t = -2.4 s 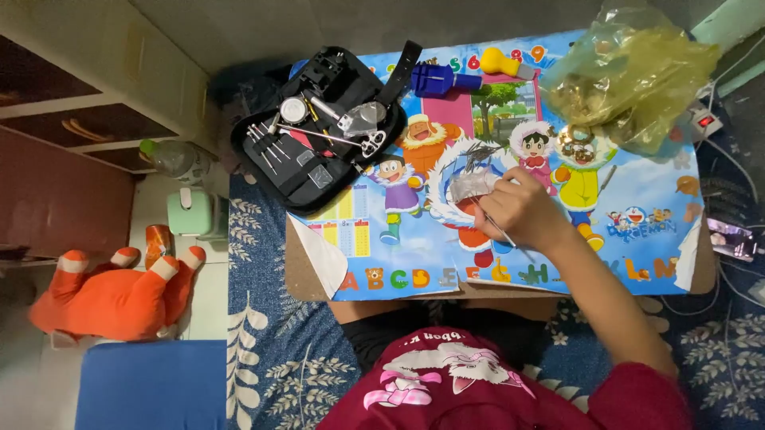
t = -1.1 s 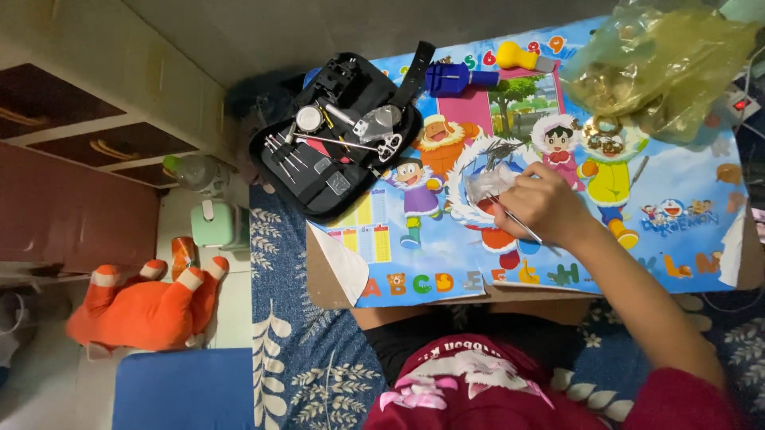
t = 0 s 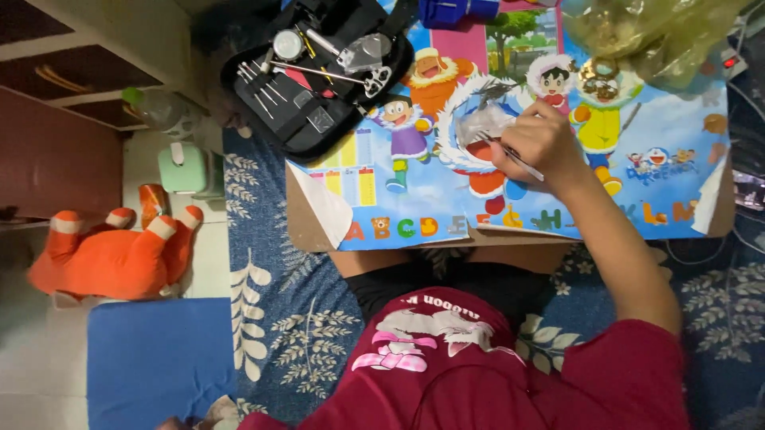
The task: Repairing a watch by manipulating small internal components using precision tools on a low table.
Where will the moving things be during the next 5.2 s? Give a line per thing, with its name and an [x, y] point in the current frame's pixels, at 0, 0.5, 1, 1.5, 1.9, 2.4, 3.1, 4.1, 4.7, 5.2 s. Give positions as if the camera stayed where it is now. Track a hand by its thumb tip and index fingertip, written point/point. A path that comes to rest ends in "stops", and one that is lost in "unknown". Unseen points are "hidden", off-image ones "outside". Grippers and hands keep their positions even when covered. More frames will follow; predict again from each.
metal tweezers: [515, 159] [526, 171] [523, 173] [542, 146] [544, 137] [543, 137] [529, 150] [543, 145] [580, 132] [546, 131]
small clear plastic bag: [484, 123] [478, 136] [471, 127] [422, 85] [419, 90] [424, 91] [452, 127] [459, 138] stops
left hand: [175, 353]/[201, 324] [342, 297]/[347, 294] [475, 151]/[478, 99] [429, 88]/[437, 81] [424, 95]/[431, 95] [432, 100]/[433, 88] [466, 145]/[464, 115] [461, 151]/[474, 105] [467, 156]/[477, 115] [467, 155]/[473, 101]
right hand: [491, 137]/[515, 152] [496, 152]/[521, 162] [494, 157]/[521, 159] [515, 125]/[523, 134] [516, 119]/[510, 92] [506, 134]/[498, 130] [506, 146]/[501, 113] [505, 145]/[503, 118] [539, 120]/[541, 100] [513, 116]/[524, 101]

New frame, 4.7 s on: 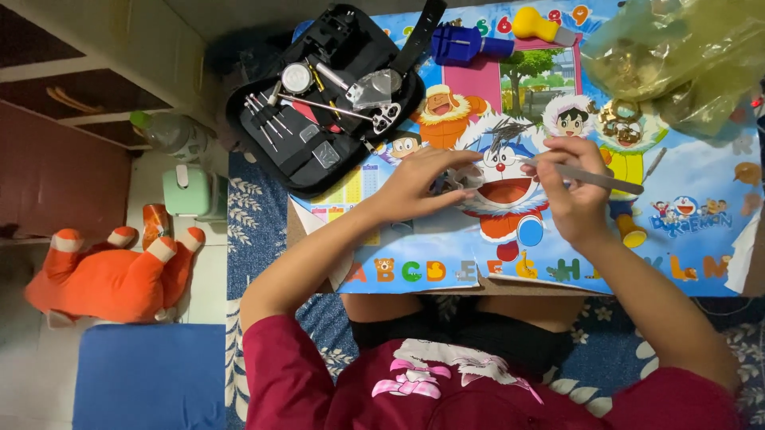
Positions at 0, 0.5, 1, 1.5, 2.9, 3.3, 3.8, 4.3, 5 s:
metal tweezers: [585, 177] [551, 173] [549, 170] [554, 191] [555, 171] [543, 179] [532, 183] stops
left hand: [469, 195]/[480, 154] [469, 193]/[477, 141] [469, 194]/[470, 139] [470, 193]/[471, 139] [462, 175]/[469, 140] [465, 178]/[466, 133] [464, 179]/[464, 135] [466, 182]/[468, 138] [466, 183]/[470, 142]
right hand: [543, 162]/[545, 143] [517, 156]/[529, 142] [520, 155]/[531, 141] [522, 167]/[524, 166] [522, 158]/[529, 149] [514, 161]/[522, 154] [505, 166]/[516, 155] [506, 166]/[515, 158] [509, 165]/[513, 161]

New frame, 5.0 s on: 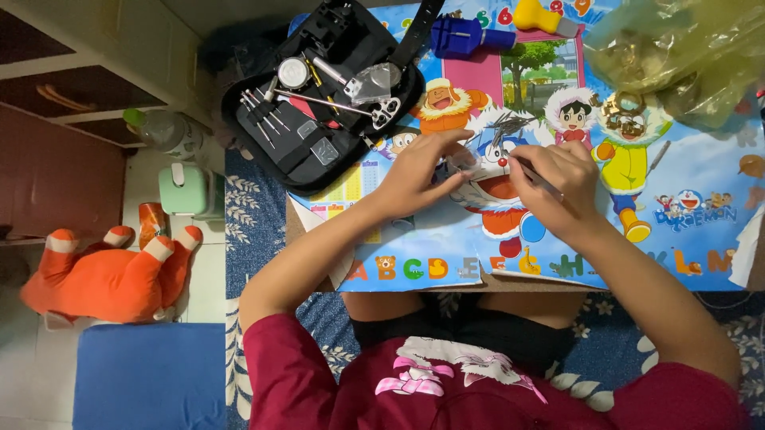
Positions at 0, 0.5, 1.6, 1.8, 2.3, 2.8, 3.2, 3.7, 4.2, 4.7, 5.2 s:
metal tweezers: [533, 176] [547, 193] [530, 199] [532, 201] [532, 209] [541, 164] [539, 165] [527, 174] [541, 172] [615, 118] [679, 109]
small clear plastic bag: [459, 161] [460, 164] [461, 176] [463, 176] [463, 175] [456, 162] [455, 160] [456, 158] [458, 157] [452, 161] [450, 159]
right hand: [510, 156]/[514, 152] [515, 167]/[518, 165] [498, 188]/[500, 183] [497, 189]/[500, 184] [499, 186]/[502, 183] [510, 152]/[516, 151] [516, 149]/[522, 163] [502, 160]/[513, 171] [513, 151]/[517, 163] [601, 93]/[598, 101] [657, 95]/[654, 117]

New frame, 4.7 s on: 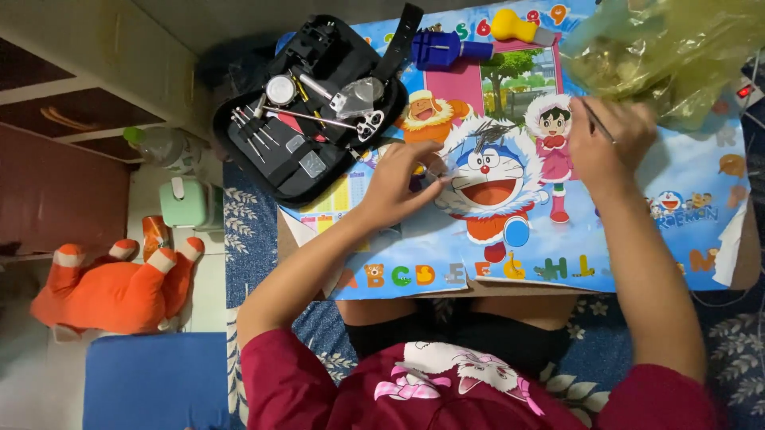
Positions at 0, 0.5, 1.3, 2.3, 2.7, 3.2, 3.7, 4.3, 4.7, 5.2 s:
metal tweezers: [594, 119] [657, 107] [578, 145] [589, 134] [576, 144] [589, 146] [596, 164] [616, 138] [610, 139] [604, 143]
left hand: [443, 181]/[440, 145] [444, 177]/[437, 142] [440, 180]/[436, 146] [440, 189]/[434, 144] [440, 177]/[437, 135] [444, 189]/[455, 149] stops
right hand: [579, 95]/[577, 104] [634, 95]/[633, 117] [560, 129]/[566, 155] [564, 128]/[566, 138] [557, 132]/[569, 153] [567, 125]/[572, 151] [593, 130]/[594, 167] [589, 136]/[593, 138] [587, 137]/[590, 140] [583, 142]/[593, 153]

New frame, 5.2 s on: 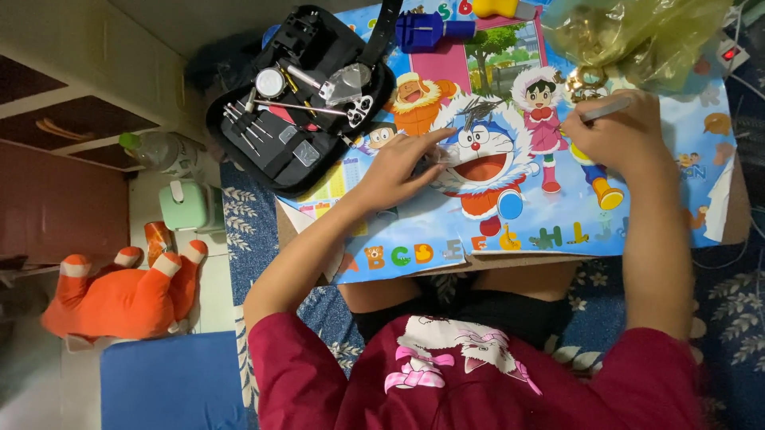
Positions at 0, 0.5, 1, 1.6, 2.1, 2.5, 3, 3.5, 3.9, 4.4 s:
metal tweezers: [595, 115] [545, 152] [497, 164] [488, 180] [513, 156] [564, 127] [531, 151] [505, 171] [502, 170] [507, 176]
small clear plastic bag: [438, 156] [436, 164] [444, 171] [449, 179] [438, 175] [436, 178] [442, 181] [450, 185] stops
left hand: [441, 167]/[451, 130] [442, 174]/[450, 133] [444, 169]/[452, 139] [445, 174]/[460, 158] [432, 163]/[439, 157] [431, 165]/[434, 171] [440, 172]/[439, 179] [450, 184]/[451, 180] stops
right hand: [575, 115]/[584, 125] [503, 153]/[514, 177] [470, 164]/[478, 185] [453, 177]/[476, 189] [485, 154]/[496, 175] [530, 115]/[541, 144] [499, 130]/[523, 153] [496, 140]/[515, 161] stops

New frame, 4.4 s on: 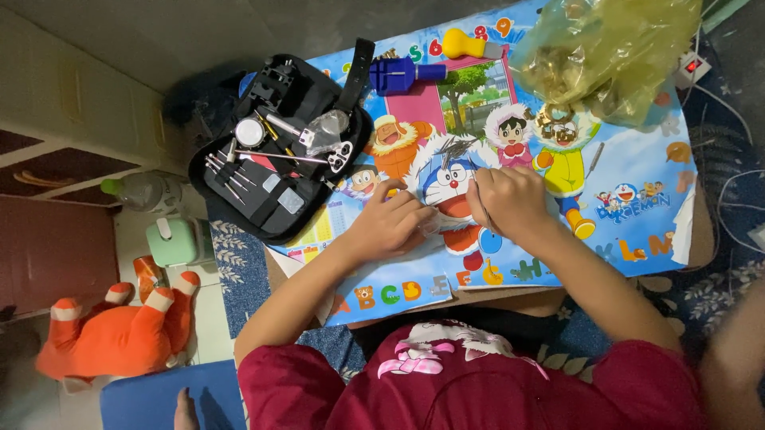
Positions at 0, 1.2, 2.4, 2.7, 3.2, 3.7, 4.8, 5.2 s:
metal tweezers: [484, 205] [493, 221] [505, 202] [502, 200] [511, 201] [488, 220] [486, 202] [503, 228]
left hand: [430, 223]/[434, 213] [431, 226]/[429, 199] [425, 234]/[424, 201] [425, 236]/[424, 201] [427, 235]/[426, 202] stops
right hand: [472, 177]/[488, 189] [476, 193]/[491, 207] [478, 186]/[498, 195] [472, 184]/[493, 191] [482, 193]/[496, 215] [462, 219]/[471, 236] [469, 186]/[485, 194] [469, 206]/[487, 220]

